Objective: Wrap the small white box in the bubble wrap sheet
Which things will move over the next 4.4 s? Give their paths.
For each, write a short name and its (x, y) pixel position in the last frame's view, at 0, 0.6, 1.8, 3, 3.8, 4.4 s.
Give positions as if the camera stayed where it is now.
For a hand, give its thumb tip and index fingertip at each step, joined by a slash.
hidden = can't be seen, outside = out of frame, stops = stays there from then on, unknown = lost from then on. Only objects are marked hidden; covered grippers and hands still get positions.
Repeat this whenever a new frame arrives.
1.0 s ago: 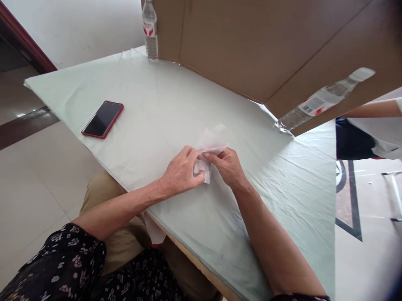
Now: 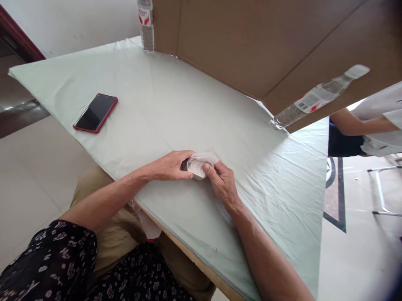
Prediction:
bubble wrap sheet: (200, 166) (199, 162) (196, 163) (193, 172) (193, 171) (199, 163)
left hand: (191, 174)/(196, 165) (192, 172)/(198, 160) (194, 174)/(201, 163) (194, 165)/(197, 166) (193, 165)/(198, 166) (192, 170)/(198, 143)
right hand: (204, 163)/(200, 168) (211, 167)/(214, 158) (198, 172)/(207, 151) (202, 163)/(199, 161) (196, 179)/(203, 155) (195, 173)/(208, 148)

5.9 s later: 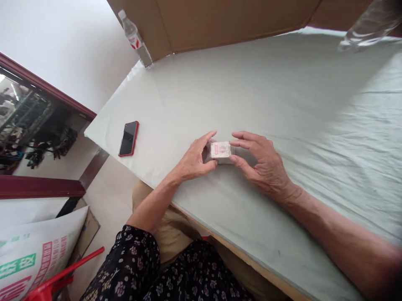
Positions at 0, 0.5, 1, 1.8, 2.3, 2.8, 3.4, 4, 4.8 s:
small white box with red print: (220, 151) (214, 153) (209, 151) (205, 163) (207, 161) (201, 166) stops
bubble wrap sheet: (220, 152) (215, 154) (209, 151) (210, 151) (210, 148) (204, 153) (208, 147) (216, 138) (208, 143)
left hand: (214, 161)/(215, 131) (214, 163)/(217, 131) (215, 161)/(218, 132) (208, 154)/(209, 138) (208, 148)/(213, 136) (200, 143)/(206, 131) (204, 140)/(198, 133) (189, 144)/(189, 146) (204, 144)/(203, 127)
right hand: (229, 156)/(225, 146) (228, 152)/(224, 148) (220, 147)/(221, 151) (224, 107)/(223, 111) (224, 113)/(224, 116) (208, 141)/(233, 147) (234, 128)/(239, 137) (250, 122)/(252, 130) (227, 146)/(228, 144)

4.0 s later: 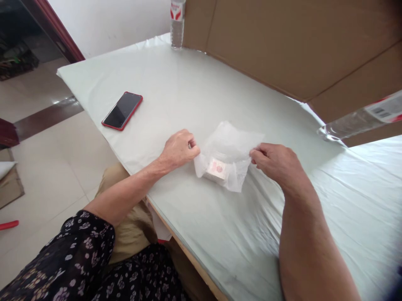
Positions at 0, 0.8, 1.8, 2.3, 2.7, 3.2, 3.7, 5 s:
small white box with red print: (217, 171) (217, 171) (229, 167) (276, 175) (276, 175) (276, 175) (276, 173) (215, 172)
bubble wrap sheet: (226, 156) (222, 160) (213, 174) stops
left hand: (194, 148)/(193, 150) (212, 157)/(215, 139) (202, 187)/(215, 156) (199, 186)/(214, 154) (197, 188)/(210, 153) (202, 184)/(213, 157) stops
right hand: (255, 155)/(253, 162) (234, 168)/(231, 165) (229, 173)/(232, 153) (263, 177)/(275, 159) (217, 204)/(220, 171) (219, 205)/(221, 172) (266, 176)/(277, 164) (214, 179)/(212, 160)

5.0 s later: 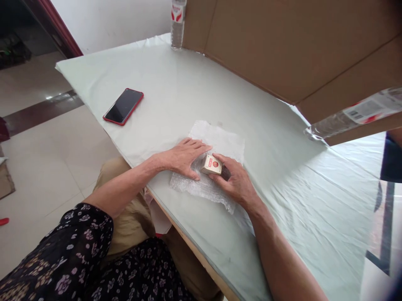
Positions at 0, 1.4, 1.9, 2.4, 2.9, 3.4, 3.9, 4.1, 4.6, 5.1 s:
bubble wrap sheet: (210, 166) (210, 166) (211, 160) (212, 157) (214, 153) stops
left hand: (198, 179)/(212, 150) (197, 165)/(214, 149) (207, 170)/(219, 158) (208, 168)/(215, 160) (215, 175)/(216, 160) (214, 160)/(207, 161) (215, 161)/(207, 161) (212, 160)/(207, 162) (210, 162)/(208, 162) (209, 160)/(211, 158)
right hand: (211, 173)/(210, 155) (220, 176)/(221, 167) (215, 195)/(214, 203) (225, 186)/(220, 194) (229, 172)/(225, 174) (224, 161)/(224, 164) (224, 160)/(223, 163) (224, 160)/(223, 163) (223, 161)/(221, 163) (227, 161)/(224, 158)

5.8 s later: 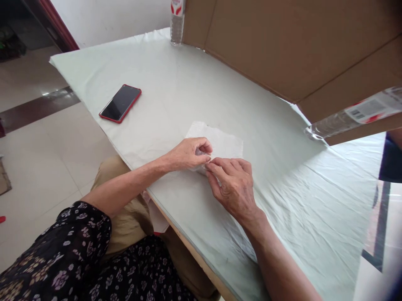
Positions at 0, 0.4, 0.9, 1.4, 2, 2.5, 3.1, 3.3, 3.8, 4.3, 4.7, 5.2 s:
bubble wrap sheet: (214, 149) (211, 151) (210, 149) (211, 148) (219, 149) (222, 150) (223, 157) (224, 157) (222, 151) (221, 150) (220, 154) (221, 154)
left hand: (208, 158)/(209, 154) (193, 154)/(200, 147) (190, 149)/(184, 140) (195, 150)/(193, 138) (205, 151)/(202, 149) (207, 164)/(215, 163) (210, 166)/(216, 166) (212, 167)/(214, 169) (212, 168)/(213, 169) (211, 169)/(221, 156) (212, 170)/(220, 153) (209, 171)/(221, 160)
right hand: (211, 170)/(206, 168) (210, 169)/(204, 166) (207, 168)/(201, 165) (207, 168)/(203, 165) (209, 171)/(205, 164) (219, 172)/(214, 174) (234, 172)/(244, 162) (226, 167)/(243, 154) (221, 166)/(237, 146) (218, 168)/(231, 147) (223, 175)/(224, 148) (223, 172)/(225, 145)

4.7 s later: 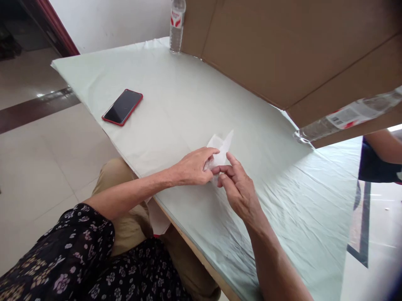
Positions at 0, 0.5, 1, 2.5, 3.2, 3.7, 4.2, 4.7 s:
bubble wrap sheet: (219, 156) (219, 156) (216, 157) (213, 174) (215, 170) stops
left hand: (212, 170)/(219, 155) (209, 172)/(219, 162) (208, 173)/(217, 164) (206, 174)/(209, 170) (216, 176)/(209, 170) (212, 180)/(215, 167) (212, 181)/(217, 169) (212, 177)/(217, 167)
right hand: (222, 175)/(223, 150) (222, 173)/(223, 148) (223, 159)/(233, 150) (213, 186)/(210, 169) (222, 166)/(220, 176) (232, 170)/(228, 165) (223, 169)/(220, 164) (223, 173)/(225, 157)

